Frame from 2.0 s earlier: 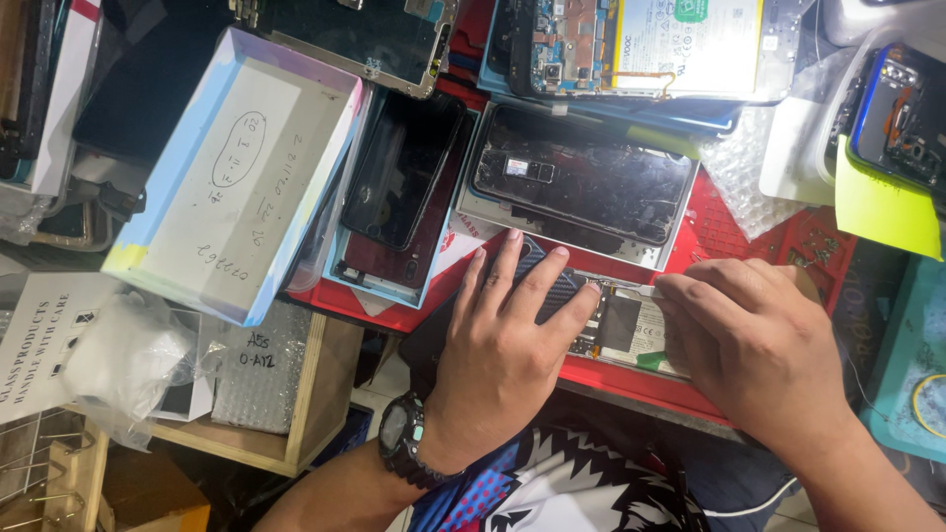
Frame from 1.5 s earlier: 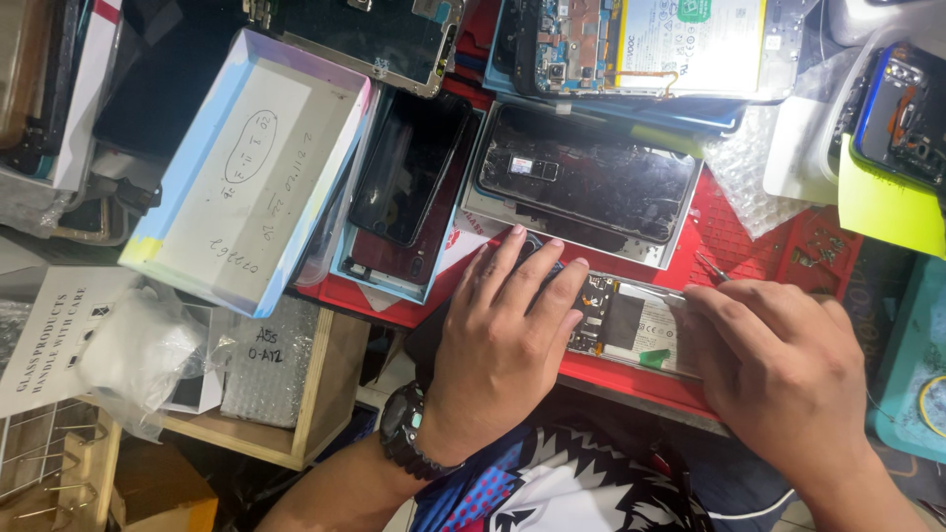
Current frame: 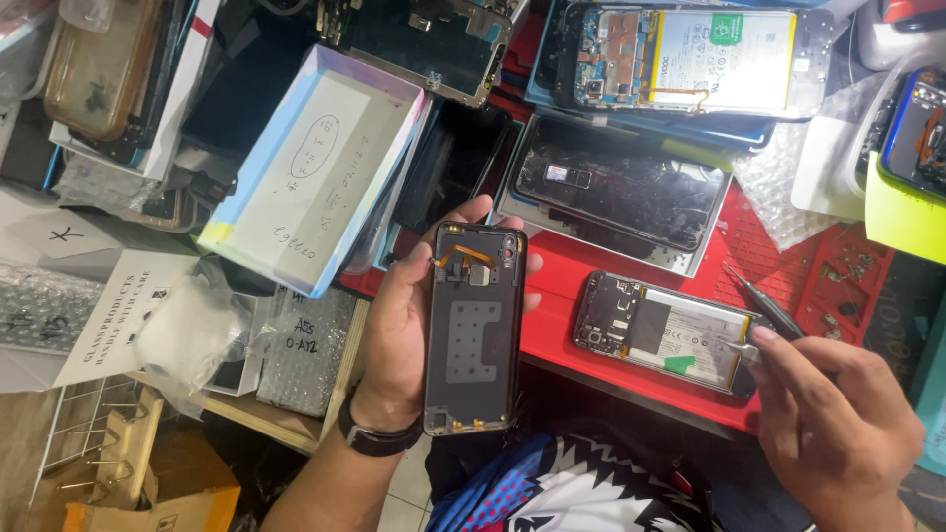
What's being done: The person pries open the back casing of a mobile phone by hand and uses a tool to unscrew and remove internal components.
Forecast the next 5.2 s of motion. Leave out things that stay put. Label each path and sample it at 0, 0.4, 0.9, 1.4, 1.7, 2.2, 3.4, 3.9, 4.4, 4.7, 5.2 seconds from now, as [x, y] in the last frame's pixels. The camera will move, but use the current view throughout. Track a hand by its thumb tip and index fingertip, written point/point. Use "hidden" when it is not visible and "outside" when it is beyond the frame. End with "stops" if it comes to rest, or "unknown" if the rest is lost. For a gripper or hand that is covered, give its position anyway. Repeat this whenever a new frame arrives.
dark phone back cover: [476, 328] [495, 339] [546, 392] [585, 407] [620, 396] [634, 391] [752, 264] [749, 281] [701, 230] [689, 205] [681, 198]
silver metal tweezers: [746, 352] [745, 354] [659, 474] [609, 470] [647, 446] [660, 437] [808, 334] [813, 369] [755, 329] [745, 297] [734, 294]
left hand: [419, 242]/[485, 203] [421, 244]/[507, 213] [513, 349]/[541, 275] [556, 398]/[539, 305] [578, 414]/[567, 303] [558, 384]/[578, 303] [574, 206]/[579, 152] [562, 200]/[575, 175] [554, 200]/[555, 188] [551, 190]/[550, 185] [605, 188]/[622, 167]
right hand: [762, 360]/[766, 337] [764, 371]/[773, 348] [645, 479]/[664, 411] [605, 502]/[630, 422] [638, 484]/[664, 407] [645, 473]/[684, 399] [782, 349]/[816, 287] [776, 367]/[816, 300] [731, 323]/[760, 250] [723, 296]/[756, 215] [709, 289]/[739, 210]

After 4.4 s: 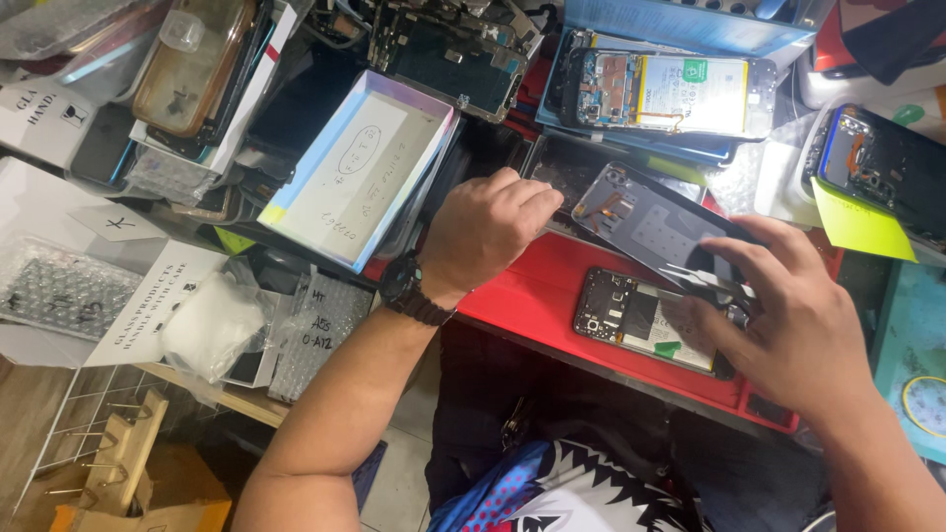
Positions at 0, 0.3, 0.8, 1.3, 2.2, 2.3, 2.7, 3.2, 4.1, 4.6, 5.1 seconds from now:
dark phone back cover: [668, 236] [658, 216] [650, 208] [634, 198] [630, 193] [629, 196] [643, 204] [618, 191] stops
silver metal tweezers: [707, 279] [698, 255] [688, 251] [675, 243] [694, 237] [688, 241] [746, 231] [789, 270] [799, 288] stops
dark precision screwdriver: [741, 302] [741, 302] [741, 302] [741, 302] [741, 302] [741, 302] [741, 302] [741, 302] [791, 318] [689, 298] [662, 297]
left hand: [550, 205]/[550, 196] [547, 197]/[546, 193] [589, 195]/[602, 177] [551, 197]/[552, 184] [540, 199]/[544, 198] [548, 204]/[547, 200] [634, 204]/[631, 200] [619, 257]/[611, 247] [602, 349]/[622, 262] [604, 347]/[611, 291] [600, 343]/[608, 293]
right hand: [697, 307]/[713, 244] [688, 284]/[707, 217] [677, 278]/[694, 212] [671, 263]/[694, 222] [680, 250]/[692, 216] [676, 253]/[688, 216] [749, 263]/[765, 228] [795, 298]/[803, 281] [796, 343]/[813, 332] [682, 302]/[716, 263] [661, 302]/[673, 270]

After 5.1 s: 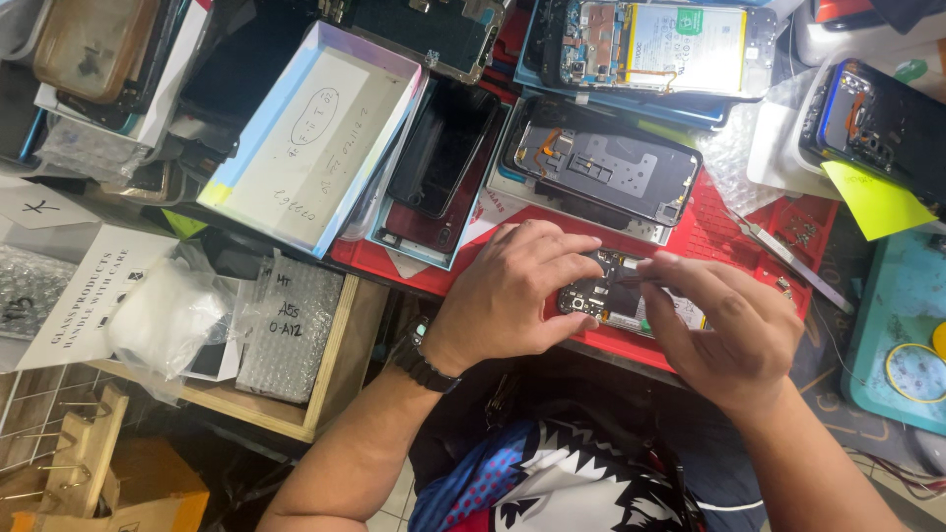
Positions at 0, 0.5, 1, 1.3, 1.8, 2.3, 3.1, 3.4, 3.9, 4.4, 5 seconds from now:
dark precision screwdriver: [658, 281] [644, 278] [652, 284] [633, 289] [612, 272] [631, 266] [650, 289] [651, 294] [662, 279] stops
left hand: [587, 324]/[594, 272] [586, 324]/[605, 277] [589, 325]/[607, 280] [588, 326]/[604, 278] [583, 322]/[600, 275] [584, 318]/[593, 283] [589, 295]/[590, 279] stops
right hand: [651, 281]/[666, 248] [651, 278]/[656, 249] [652, 284]/[654, 255] [635, 290]/[646, 274] [631, 289]/[635, 272] [644, 278]/[656, 248] [654, 281]/[655, 241] [642, 288]/[652, 245] [638, 286]/[680, 231] [643, 289]/[691, 242] [641, 289]/[688, 246]

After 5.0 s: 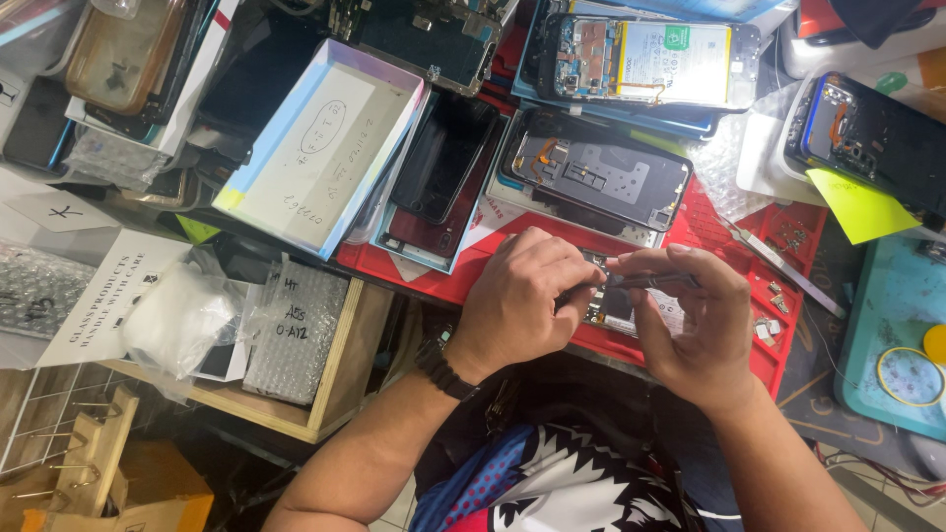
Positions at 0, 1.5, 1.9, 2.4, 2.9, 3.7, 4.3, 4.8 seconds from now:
left hand: [587, 292]/[594, 279] [548, 256]/[565, 230] [556, 259]/[573, 234] [583, 289]/[594, 272] stops
right hand: [636, 293]/[678, 250] [617, 292]/[655, 248] [616, 294]/[666, 246] [633, 294]/[689, 241] [634, 294]/[696, 241] stops

